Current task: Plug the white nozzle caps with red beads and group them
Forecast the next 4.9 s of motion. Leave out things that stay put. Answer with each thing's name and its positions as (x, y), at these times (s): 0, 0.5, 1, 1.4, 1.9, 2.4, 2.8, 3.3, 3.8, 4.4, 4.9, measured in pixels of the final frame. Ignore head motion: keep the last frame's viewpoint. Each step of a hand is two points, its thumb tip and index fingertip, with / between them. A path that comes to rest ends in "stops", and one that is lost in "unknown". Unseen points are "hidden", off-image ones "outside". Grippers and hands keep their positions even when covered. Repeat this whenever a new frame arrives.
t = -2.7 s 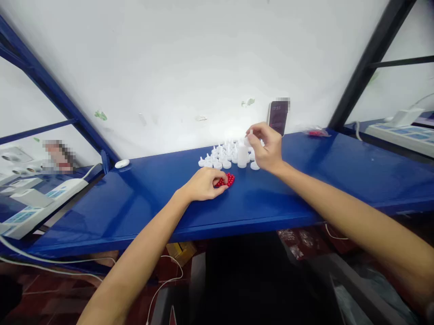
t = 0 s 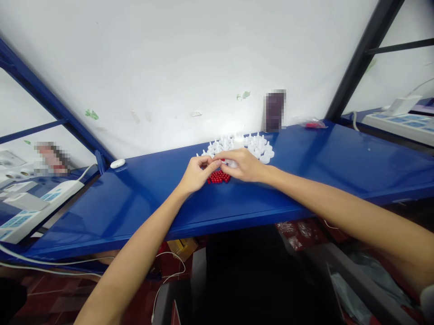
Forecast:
white nozzle cap: (231, 163) (236, 167) (238, 162) (243, 161) (237, 160) (227, 163) (220, 165) (184, 167) (179, 167) stops
red bead: (222, 161) (226, 163) (227, 161) (229, 160) (231, 159) (226, 155) (201, 159) (183, 161) (177, 161) stops
white nozzle cap: hidden hidden hidden hidden hidden hidden hidden (239, 137) (238, 138) (230, 150) (224, 162)
left hand: (223, 162)/(212, 172) (218, 161)/(209, 175) (221, 164)/(210, 176) (220, 164)/(211, 175) (221, 164)/(210, 176) (220, 162)/(220, 167) (219, 160)/(219, 162) (186, 161)/(182, 166) (207, 170)/(209, 175) (205, 180)/(206, 180) (213, 165)/(212, 167)
right hand: (222, 165)/(213, 164) (220, 173)/(228, 171) (228, 161)/(218, 162) (229, 160)/(229, 165) (230, 144)/(232, 166) (228, 153)/(226, 162) (215, 172)/(209, 159) (240, 133)/(243, 129) (237, 132)/(237, 133) (229, 145)/(225, 147) (216, 169)/(214, 161)

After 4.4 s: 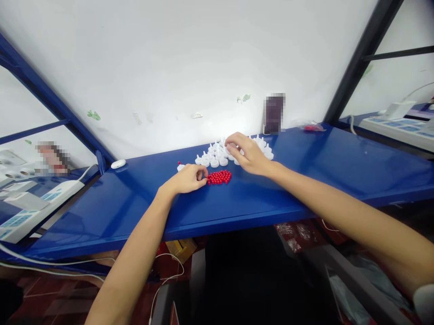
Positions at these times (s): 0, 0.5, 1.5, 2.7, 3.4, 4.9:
white nozzle cap: (231, 152) (224, 164) (227, 166) (228, 171) (202, 161) (179, 164)
red bead: hidden (212, 164) (216, 161) (219, 165) (196, 155) (175, 159)
left hand: (205, 181)/(206, 181) (214, 167)/(213, 168) (220, 165)/(217, 167) (231, 182)/(220, 167) (205, 158)/(202, 154) (180, 164)/(179, 165)
right hand: (229, 147)/(226, 149) (217, 171)/(214, 162) (218, 170)/(214, 162) (222, 174)/(224, 171) (216, 167)/(215, 156) (238, 141)/(237, 138)

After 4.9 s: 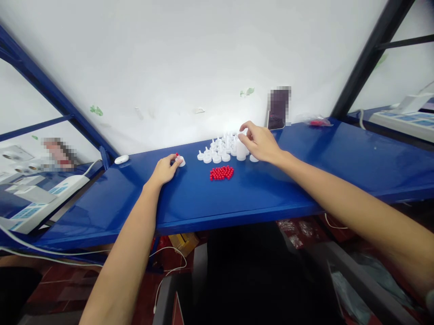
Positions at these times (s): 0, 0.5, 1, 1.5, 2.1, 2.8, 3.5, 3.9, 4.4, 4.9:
white nozzle cap: (241, 140) (241, 140) (239, 138) (224, 154) (224, 168) (224, 165) (225, 162) (231, 168) (230, 163) (229, 157)
red bead: hidden hidden hidden (208, 161) (215, 163) (215, 160) (218, 161) (224, 165) (226, 159) (228, 154)
left hand: (182, 160)/(181, 161) (172, 150)/(178, 151) (210, 173)/(211, 173) (210, 163)/(209, 163) (218, 162)/(216, 168) (217, 160)/(216, 164) (220, 161)/(203, 172) (221, 165)/(208, 179) (218, 169)/(209, 182) (214, 166)/(204, 178)
right hand: (240, 136)/(239, 133) (240, 137)/(241, 138) (238, 133)/(239, 135) (221, 154)/(219, 156) (215, 172)/(213, 162) (214, 168)/(215, 165) (218, 164)/(220, 166) (218, 170)/(227, 167) (223, 155)/(221, 159) (224, 150)/(236, 164)

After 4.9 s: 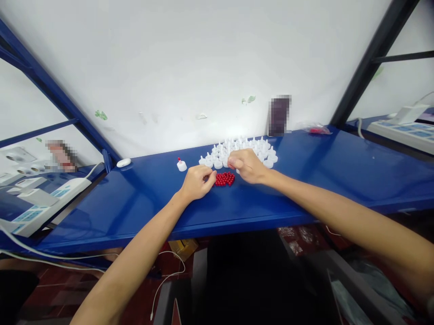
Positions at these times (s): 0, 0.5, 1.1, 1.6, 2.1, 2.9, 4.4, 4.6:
white nozzle cap: (232, 164) (227, 167) (174, 157) (183, 162) stops
red bead: (231, 162) (221, 161) (170, 154) (180, 155) stops
white nozzle cap: hidden hidden hidden (245, 144) (243, 148) (238, 156) (239, 162) (240, 162)
left hand: (216, 172)/(206, 184) (214, 171)/(214, 175) (168, 152)/(168, 161) (181, 157)/(176, 162) (202, 169)/(201, 173) (213, 184)/(207, 186) (232, 154)/(229, 158) (231, 154)/(230, 158)
right hand: (227, 158)/(238, 171) (221, 171)/(219, 167) (239, 143)/(244, 148) (246, 138)/(245, 139) (244, 144)/(244, 148) (237, 143)/(236, 145) (235, 147)/(230, 149) (236, 146)/(231, 150)

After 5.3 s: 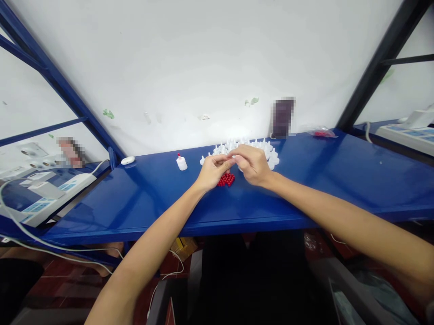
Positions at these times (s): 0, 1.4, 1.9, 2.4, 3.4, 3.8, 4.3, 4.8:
white nozzle cap: (238, 160) (246, 156) hidden hidden (199, 171) (184, 173) stops
red bead: (232, 158) hidden hidden hidden (203, 167) (188, 170) (179, 164) (180, 164)
white nozzle cap: hidden hidden hidden hidden hidden (243, 155) (233, 155) (233, 158)
left hand: (239, 161)/(233, 168) (222, 165)/(216, 174) (237, 179)/(236, 173) (235, 179)/(233, 176) (208, 170)/(203, 170) (193, 175)/(186, 171) (189, 175)/(180, 168) (202, 174)/(201, 171)
right hand: (235, 157)/(228, 161) (244, 134)/(244, 160) (237, 153)/(243, 165) (240, 153)/(242, 162) (248, 138)/(246, 141) (244, 151)/(243, 154) (236, 150)/(233, 151) (230, 159)/(229, 161)

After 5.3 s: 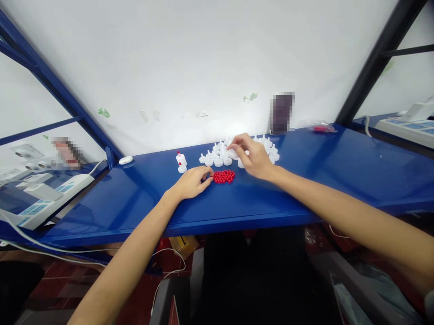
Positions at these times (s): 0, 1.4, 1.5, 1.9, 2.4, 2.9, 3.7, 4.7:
white nozzle cap: (233, 153) (239, 157) (237, 161) (239, 160) (238, 154) (231, 163) (183, 162) (183, 163)
red bead: hidden (232, 159) (229, 158) hidden hidden hidden (179, 154) (179, 152)
left hand: (212, 179)/(213, 179) (235, 160)/(231, 166) (235, 163)/(233, 168) (230, 154)/(227, 166) (229, 159)/(229, 167) (227, 159)/(226, 169) (182, 157)/(173, 165) (184, 154)/(179, 157)
right hand: (234, 147)/(233, 147) (234, 158)/(229, 156) (233, 162)/(227, 161) (236, 152)/(232, 157) (234, 154)/(235, 147) (225, 164)/(217, 154) (248, 140)/(244, 137) (245, 145)/(241, 144)

